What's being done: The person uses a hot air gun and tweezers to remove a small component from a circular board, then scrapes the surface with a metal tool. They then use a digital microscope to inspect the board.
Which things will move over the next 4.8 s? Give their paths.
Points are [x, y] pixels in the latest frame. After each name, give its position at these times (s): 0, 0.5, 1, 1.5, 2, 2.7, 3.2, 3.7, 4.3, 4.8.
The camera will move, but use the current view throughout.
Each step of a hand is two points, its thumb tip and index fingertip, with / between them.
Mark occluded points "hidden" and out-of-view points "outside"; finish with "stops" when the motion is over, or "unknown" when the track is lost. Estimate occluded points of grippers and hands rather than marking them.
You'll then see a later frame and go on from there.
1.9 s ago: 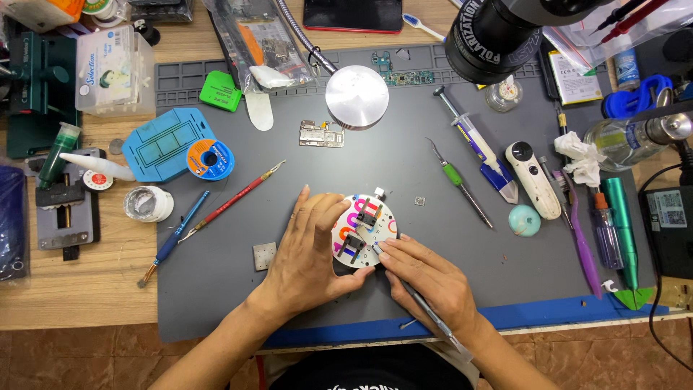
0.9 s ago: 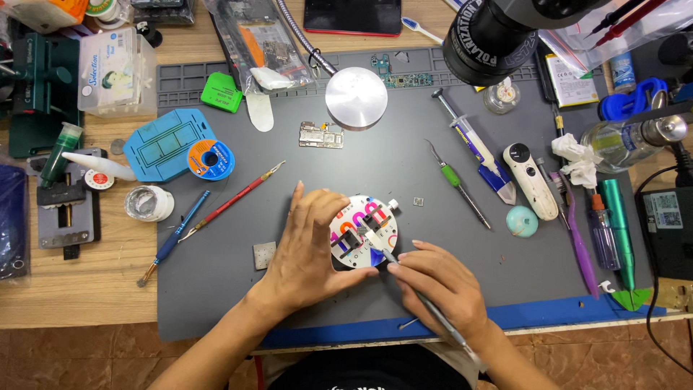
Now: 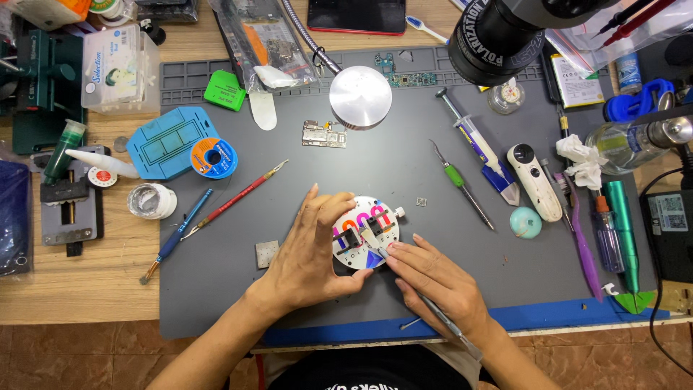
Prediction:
metal scraper tool: [423, 298] [421, 293] [422, 289] [421, 290] [429, 282] [461, 311] [440, 299] [452, 299] [471, 277] [516, 223]
left hand: [368, 271]/[353, 205] [369, 272]/[354, 205] [368, 272]/[353, 206] [368, 271]/[353, 206] [369, 274]/[355, 207] [370, 271]/[348, 207] [369, 275]/[350, 205] [378, 275]/[348, 204] [362, 268]/[380, 200] [370, 274]/[363, 195]
right hand: [400, 279]/[389, 261] [396, 277]/[385, 257] [398, 276]/[387, 255] [397, 276]/[387, 256] [411, 271]/[405, 255] [425, 289]/[429, 281] [410, 277]/[409, 261] [428, 279]/[423, 259] [442, 261]/[434, 251] [499, 240]/[505, 234]

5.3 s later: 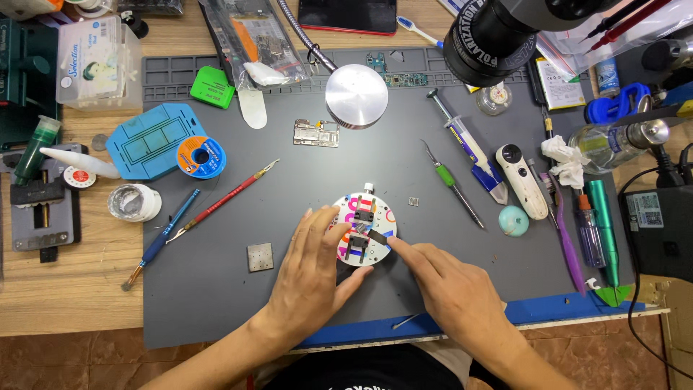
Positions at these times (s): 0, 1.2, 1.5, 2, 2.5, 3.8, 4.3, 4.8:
metal scraper tool: [435, 265] [438, 262] [434, 276] [426, 285] [425, 289] [422, 291] [417, 293] [415, 293]
left hand: [369, 264]/[348, 224] [369, 272]/[352, 210] [375, 272]/[361, 247] [362, 265]/[385, 255] [359, 264]/[384, 253] [370, 266]/[382, 252] stops
right hand: [431, 271]/[392, 239] [423, 269]/[404, 247] [429, 282]/[397, 252] [416, 278]/[394, 250] [416, 278]/[393, 249] [416, 282]/[392, 249] stops

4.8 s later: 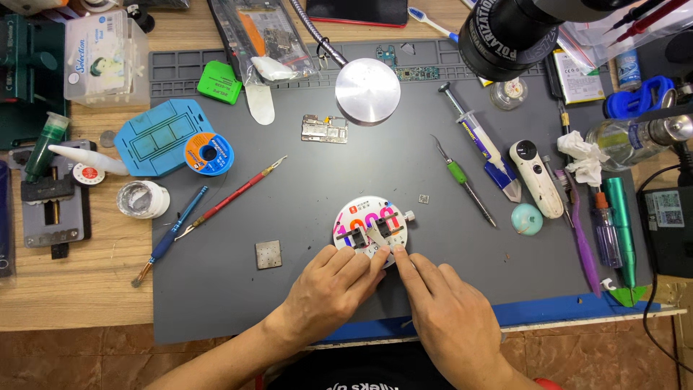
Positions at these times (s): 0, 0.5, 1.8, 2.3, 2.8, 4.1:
metal scraper tool: [426, 292] [425, 293] [436, 269] [555, 306] [449, 325] [442, 302]
left hand: [385, 268]/[388, 249] [384, 268]/[387, 249] [375, 267]/[363, 240] [377, 271]/[347, 202] [386, 279]/[357, 217] [382, 279]/[363, 217]
right hand: [427, 282]/[400, 247] [428, 283]/[400, 247] [429, 267]/[416, 230] [525, 286]/[515, 243] [423, 297]/[414, 280] [418, 289]/[406, 267]

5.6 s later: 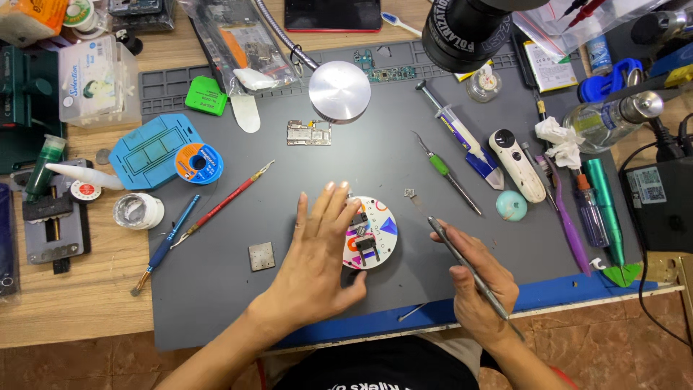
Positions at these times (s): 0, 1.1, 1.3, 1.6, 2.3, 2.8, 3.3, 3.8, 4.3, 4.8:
metal scraper tool: [468, 266] [437, 313] [433, 316] [439, 302] [404, 295] [399, 288] [412, 279] [415, 278] stops
left hand: [366, 273]/[358, 205] [360, 268]/[360, 186] [383, 261]/[353, 186] [334, 250]/[318, 205] [322, 234]/[316, 226] stops
right hand: [455, 266]/[448, 230] [415, 286]/[404, 267] [405, 287]/[399, 269] [413, 278]/[407, 260] [384, 270]/[379, 253] [381, 266]/[375, 247] [389, 261]/[380, 244] stops

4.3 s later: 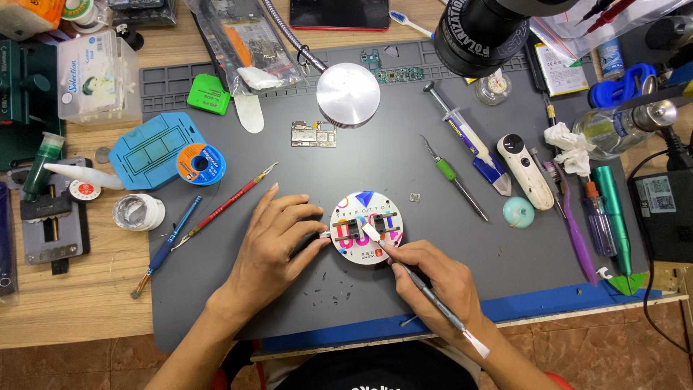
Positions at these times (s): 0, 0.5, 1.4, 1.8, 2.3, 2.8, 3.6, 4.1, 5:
round white board holder with colorful print: [366, 227] [367, 228] [369, 228] [374, 236] [376, 237] [379, 246] [360, 236] stops
metal scraper tool: [423, 289] [429, 290] [452, 275] [473, 265] [459, 236] stops
small chip: [365, 225] [365, 225] [365, 225] [365, 225] [365, 225] [362, 225] [353, 143] stops
left hand: [327, 238]/[321, 230] [327, 238]/[322, 231] [330, 243]/[323, 222] [363, 239]/[357, 226] [330, 248]/[328, 236] [333, 245]/[330, 237] [343, 137]/[353, 147] [347, 143]/[352, 136] [353, 148]/[353, 137]
right hand: [398, 268]/[386, 250] [399, 267]/[385, 249] [428, 253]/[426, 229] [463, 221]/[445, 205] [407, 232]/[398, 212] [371, 229]/[375, 225] [360, 152]/[361, 139] [365, 145]/[362, 134] [365, 149]/[363, 138]

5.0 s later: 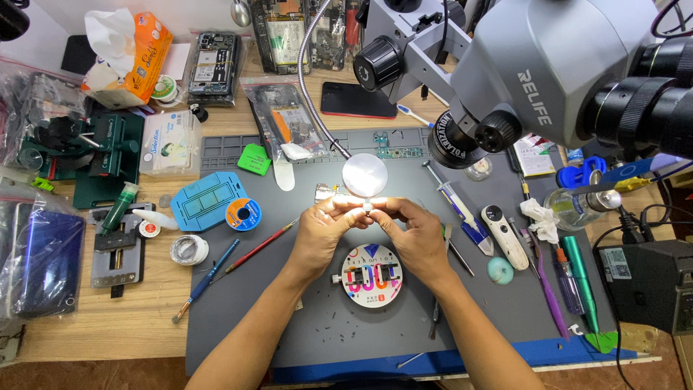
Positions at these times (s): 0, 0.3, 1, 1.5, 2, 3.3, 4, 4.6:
small chip: [367, 207] [367, 207] [345, 216] [359, 223] [371, 224] stops
white handheld digital microscope: [505, 236] [505, 236] [505, 236] [484, 227] [543, 236] [398, 257] stops
left hand: [365, 211]/[365, 202] [363, 211]/[364, 202] [347, 223]/[344, 208] [361, 233]/[359, 216] [373, 236]/[367, 222] [372, 239]/[370, 221] stops
right hand: [375, 213]/[374, 204] [374, 213]/[373, 204] [351, 218]/[351, 210] [459, 216]/[468, 208] [535, 234]/[553, 231] [384, 260]/[399, 235] stops

